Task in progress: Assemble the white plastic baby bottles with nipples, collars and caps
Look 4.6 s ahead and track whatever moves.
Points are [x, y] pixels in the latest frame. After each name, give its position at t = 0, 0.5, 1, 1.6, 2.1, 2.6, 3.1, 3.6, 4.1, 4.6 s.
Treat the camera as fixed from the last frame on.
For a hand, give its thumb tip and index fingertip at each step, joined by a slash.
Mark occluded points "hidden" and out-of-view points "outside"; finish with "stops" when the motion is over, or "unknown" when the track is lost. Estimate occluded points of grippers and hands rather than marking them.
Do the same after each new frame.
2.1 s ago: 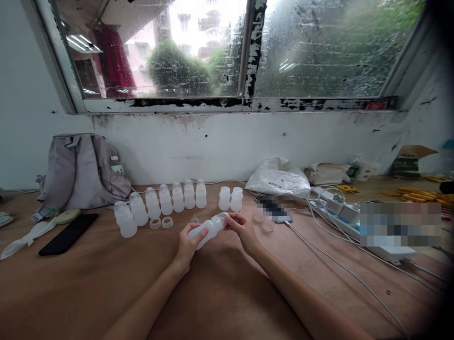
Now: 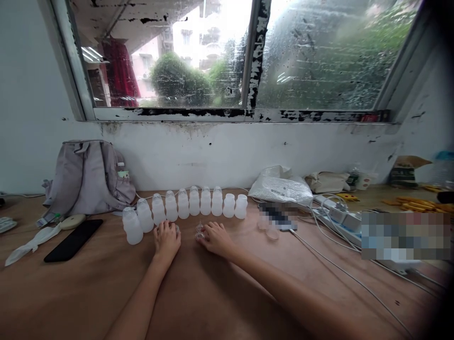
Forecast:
white plastic baby bottle: [229, 206] [229, 206] [229, 206] [229, 206] [229, 206] [229, 206] [229, 206] [229, 205] [232, 228] [222, 234]
white screw collar ring: hidden [202, 233] [206, 243] [211, 242] [219, 235] [221, 239] [219, 243] [202, 231] stops
clear silicone nipple: [199, 236] [207, 247] [213, 242] [211, 242] [218, 235] [219, 238] [216, 241] [198, 230] stops
left hand: [178, 231]/[177, 229] [204, 238]/[202, 230] [211, 251]/[208, 235] [208, 235]/[210, 237] [210, 255]/[217, 234] [215, 255]/[221, 238] [216, 238]/[213, 232] [200, 227]/[199, 227] [201, 228]/[201, 228] [201, 227]/[202, 228]
right hand: [201, 235]/[203, 232] [214, 245]/[210, 239] [220, 242]/[214, 238] [216, 244]/[213, 241] [222, 236]/[222, 232] [224, 240]/[223, 234] [217, 239]/[218, 238] [230, 206]/[230, 196] [233, 216]/[232, 214] [220, 243]/[220, 225]

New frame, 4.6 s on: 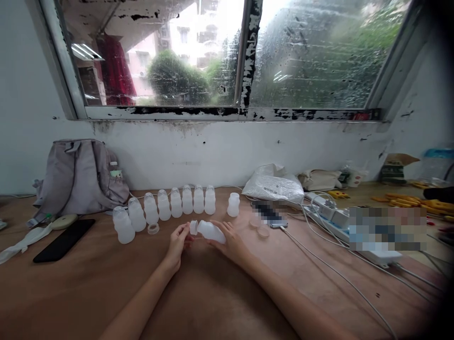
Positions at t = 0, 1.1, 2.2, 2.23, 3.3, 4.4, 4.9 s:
left hand: [191, 225]/[193, 226] [195, 227]/[196, 228] [192, 226]/[192, 238] [192, 226]/[192, 238] [193, 228]/[194, 227] [194, 230]/[191, 221] [196, 228]/[197, 226]

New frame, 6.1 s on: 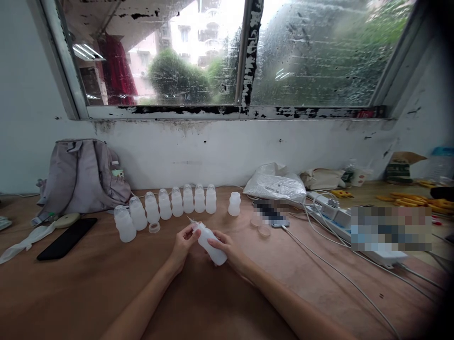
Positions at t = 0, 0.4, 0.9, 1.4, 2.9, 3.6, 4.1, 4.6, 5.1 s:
white plastic baby bottle: [212, 246] [207, 241] [199, 237] [203, 240] [208, 242] [205, 240] [205, 241] stops
white screw collar ring: [200, 230] [198, 224] [203, 220] [210, 226] [218, 235] [215, 229] [214, 230] [212, 231] [211, 233]
clear silicone nipple: [195, 224] [194, 218] [204, 215] [213, 221] [223, 231] [219, 223] [218, 225] stops
clear plastic dome cap: [265, 230] [265, 230] [265, 230] [265, 230] [225, 230] [219, 223] [218, 225] stops
left hand: [201, 231]/[204, 225] [205, 234]/[204, 225] [205, 233]/[199, 223] [209, 236]/[204, 230] [213, 246]/[211, 236] [209, 240]/[207, 233] [209, 240]/[207, 233] [207, 241]/[206, 235] [207, 241]/[205, 237]
right hand: [210, 240]/[205, 236] [217, 229]/[214, 232] [260, 216]/[262, 214] [230, 225]/[229, 225] [227, 217]/[227, 216] [224, 218]/[220, 212] [221, 220]/[218, 215] [219, 224]/[216, 219] [217, 226]/[214, 221]

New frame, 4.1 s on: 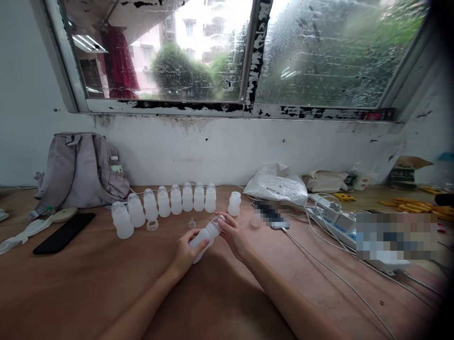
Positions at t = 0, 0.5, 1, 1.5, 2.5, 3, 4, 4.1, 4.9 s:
white plastic baby bottle: [203, 241] [202, 242] [200, 243] [205, 241] [222, 209] [222, 199] stops
white screw collar ring: [152, 225] [152, 225] [152, 225] [152, 225] [152, 225] [152, 225] hidden hidden [189, 233]
clear silicone nipple: [192, 224] [192, 224] [192, 224] [192, 224] [192, 224] [192, 224] [192, 225] [197, 227] [207, 232]
clear plastic dome cap: [216, 225] [215, 226] [214, 227] [217, 222] [223, 197] [223, 190] stops
left hand: [207, 239]/[206, 232] [205, 241]/[204, 235] [205, 241]/[203, 236] [206, 239]/[207, 231] [200, 245]/[202, 235] [177, 229]/[178, 221] [160, 226]/[157, 222] [160, 226]/[159, 222] [193, 240]/[193, 227]
right hand: [220, 220]/[217, 214] [218, 224]/[215, 218] [215, 226]/[213, 221] [212, 229]/[213, 217] [218, 219]/[225, 216] [216, 207]/[226, 205] [193, 226]/[194, 223] [199, 229]/[200, 225] [209, 238]/[205, 229]

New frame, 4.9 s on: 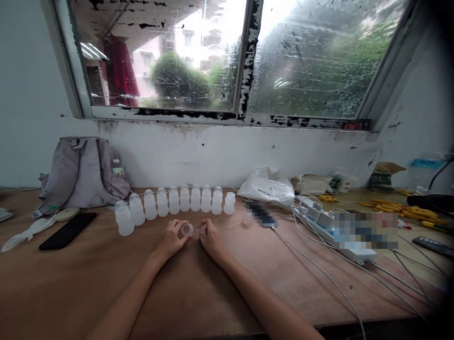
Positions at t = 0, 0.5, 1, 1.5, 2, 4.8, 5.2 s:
white plastic baby bottle: [229, 203] [229, 203] [229, 203] [229, 203] [229, 203] [230, 201] [206, 227]
clear silicone nipple: [202, 229] [198, 231] [197, 232] [194, 232] [194, 232] [185, 227] [186, 226]
right hand: [204, 234]/[201, 226] [200, 235]/[198, 227] [199, 237]/[196, 229] [200, 236]/[194, 227] [197, 232]/[196, 225] [223, 207]/[227, 206] [211, 234]/[209, 222]

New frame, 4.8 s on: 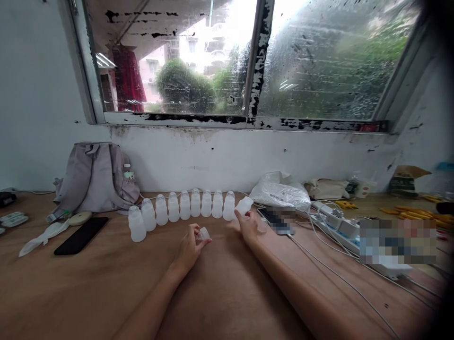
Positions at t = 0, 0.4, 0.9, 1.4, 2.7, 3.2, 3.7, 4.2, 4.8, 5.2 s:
white plastic baby bottle: [243, 207] [221, 234] [225, 235] [227, 242] [227, 239] [229, 243] [226, 233] [210, 258] [212, 259] [216, 258]
white screw collar ring: [204, 233] [205, 233] [207, 236] [210, 240] [210, 237] [213, 240] [210, 225] [197, 244] stops
clear silicone nipple: [199, 234] [200, 233] [202, 237] [205, 239] [204, 236] [207, 240] [203, 222] [190, 238] stops
left hand: [208, 238]/[200, 228] [209, 240]/[205, 227] [211, 243]/[209, 229] [210, 245]/[212, 233] [210, 237]/[210, 229] [217, 248]/[214, 236] [202, 228]/[204, 228] [203, 231]/[197, 234] [202, 237]/[204, 239] [202, 237]/[202, 238]
right hand: [237, 213]/[241, 212] [227, 242]/[223, 229] [228, 242]/[225, 226] [231, 230]/[229, 237] [230, 231]/[228, 233] [232, 230]/[231, 241] [232, 232]/[231, 230] [208, 268]/[206, 251] [211, 256]/[208, 248] [216, 244]/[211, 262]

